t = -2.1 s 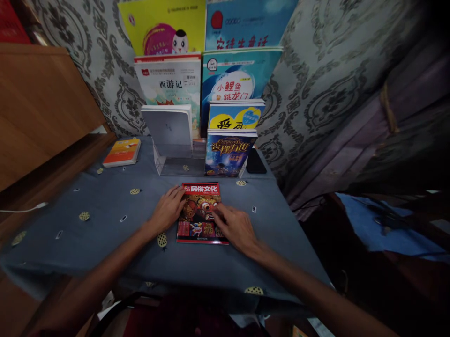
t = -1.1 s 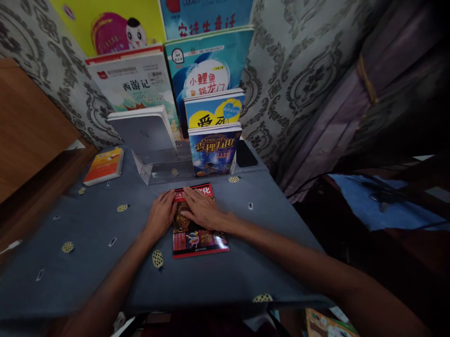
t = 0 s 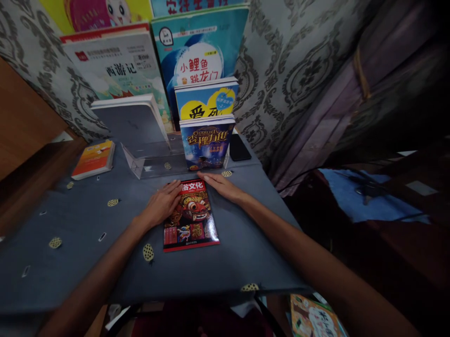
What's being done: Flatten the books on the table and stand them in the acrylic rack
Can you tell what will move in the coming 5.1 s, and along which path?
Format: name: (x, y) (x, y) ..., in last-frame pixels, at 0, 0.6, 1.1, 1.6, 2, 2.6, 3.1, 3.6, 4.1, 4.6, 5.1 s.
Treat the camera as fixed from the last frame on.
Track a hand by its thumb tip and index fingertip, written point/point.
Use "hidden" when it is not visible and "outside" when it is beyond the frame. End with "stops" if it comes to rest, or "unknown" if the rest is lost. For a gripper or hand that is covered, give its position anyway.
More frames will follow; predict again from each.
left hand: (179, 196)/(185, 186) (197, 196)/(205, 187) (197, 198)/(205, 193) (201, 209)/(210, 205) (202, 215)/(212, 211) (205, 244)/(220, 240) (213, 259)/(220, 243) (208, 262)/(214, 245) (175, 266)/(184, 249) (169, 268)/(178, 251) (168, 266)/(176, 254)
right hand: (201, 175)/(194, 174) (200, 180)/(191, 176) (203, 191)/(194, 181) (203, 191)/(194, 185) (202, 193)/(194, 186) (197, 203)/(193, 185) (201, 212)/(194, 196) (211, 236)/(197, 216) (209, 239)/(197, 217) (196, 274)/(175, 248) (172, 274)/(155, 243)

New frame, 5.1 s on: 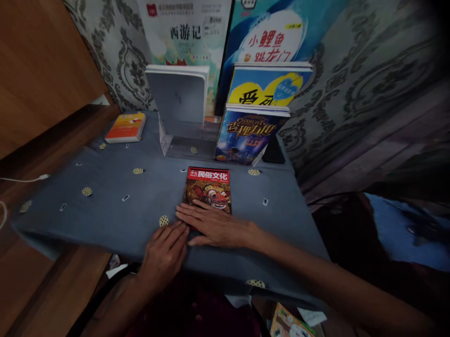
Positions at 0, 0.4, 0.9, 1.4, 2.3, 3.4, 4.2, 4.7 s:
red folk culture book with a mask on the cover: (207, 198) (207, 198) (207, 198) (207, 198) (207, 198) (220, 200) (220, 211) (223, 212)
left hand: (183, 239)/(192, 231) (183, 238)/(193, 229) (183, 231)/(194, 221) (190, 196)/(196, 189) (196, 180)/(199, 174) (201, 170)/(198, 166) (182, 225)/(193, 228) (178, 225)/(196, 220)
right hand: (186, 247)/(173, 216) (184, 215)/(175, 191) (184, 198)/(180, 178) (192, 181)/(184, 175) (222, 183)/(219, 172) (229, 176)/(224, 169) (232, 228)/(217, 224) (235, 234)/(216, 229)

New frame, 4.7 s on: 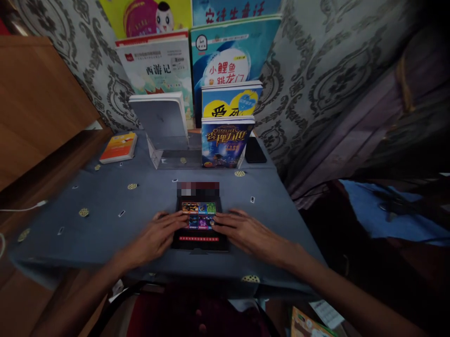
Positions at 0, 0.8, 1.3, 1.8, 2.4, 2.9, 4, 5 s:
left hand: (173, 232)/(189, 225) (188, 201)/(191, 190) (195, 199)/(199, 187) (196, 198)/(200, 187) (195, 192)/(199, 182) (205, 194)/(209, 181) (204, 194)/(211, 184) (202, 209)/(211, 203)
right hand: (227, 234)/(209, 231) (199, 207)/(192, 194) (199, 206)/(197, 190) (204, 202)/(209, 184) (206, 193)/(209, 180) (209, 194)/(209, 180) (212, 207)/(209, 187) (218, 217)/(209, 204)

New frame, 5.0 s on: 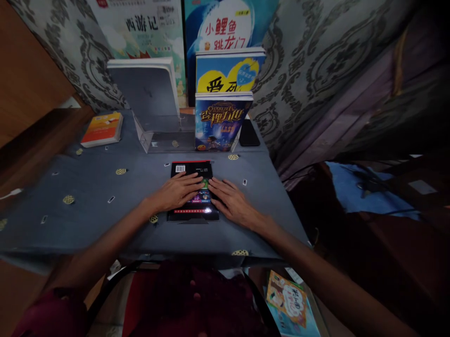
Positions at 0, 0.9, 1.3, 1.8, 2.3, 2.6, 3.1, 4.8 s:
red folk culture book with a mask on the cover: (193, 189) (193, 189) (193, 189) (193, 189) (193, 189) (193, 189) (193, 189) (193, 208)
left hand: (196, 193)/(205, 186) (194, 236)/(205, 218) (177, 237)/(191, 221) (169, 238)/(182, 220) (185, 234)/(194, 217) (187, 214)/(195, 202) (182, 175)/(186, 167) (145, 199)/(177, 199)
right hand: (212, 200)/(203, 187) (211, 237)/(200, 217) (216, 241)/(203, 222) (217, 241)/(204, 222) (204, 236)/(194, 220) (196, 214)/(187, 201) (202, 172)/(196, 164) (218, 210)/(208, 199)

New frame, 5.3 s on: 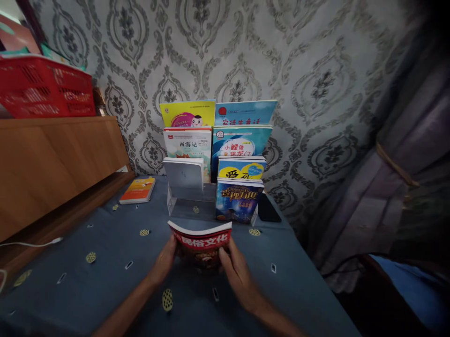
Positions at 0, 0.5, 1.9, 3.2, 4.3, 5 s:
red folk culture book with a mask on the cover: (201, 248) (192, 226) (184, 170) (185, 176) stops
right hand: (220, 246)/(212, 238) (206, 218)/(205, 222) (197, 173)/(196, 173) (198, 182)/(202, 180) (198, 184)/(203, 168) (197, 183)/(202, 166)

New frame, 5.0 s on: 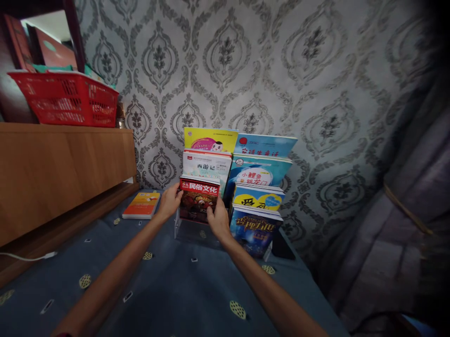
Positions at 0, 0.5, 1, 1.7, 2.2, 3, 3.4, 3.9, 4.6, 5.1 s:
orange and yellow book: (141, 205) (141, 205) (141, 205) (141, 205) (141, 205) (142, 207) (143, 206) (144, 203) (145, 212) (144, 216)
left hand: (181, 191)/(184, 187) (181, 190)/(180, 176) (201, 190)/(201, 176) (185, 187)/(189, 173) (152, 215)/(147, 205) (147, 221)/(146, 213) (147, 219)/(145, 213) (148, 213)/(145, 211) (139, 219)/(143, 214) (135, 233)/(148, 221)
right hand: (209, 207)/(215, 190) (210, 211)/(216, 194) (196, 261)/(197, 235) (193, 271)/(185, 252) (192, 272)/(183, 259) (190, 274)/(182, 266) stops

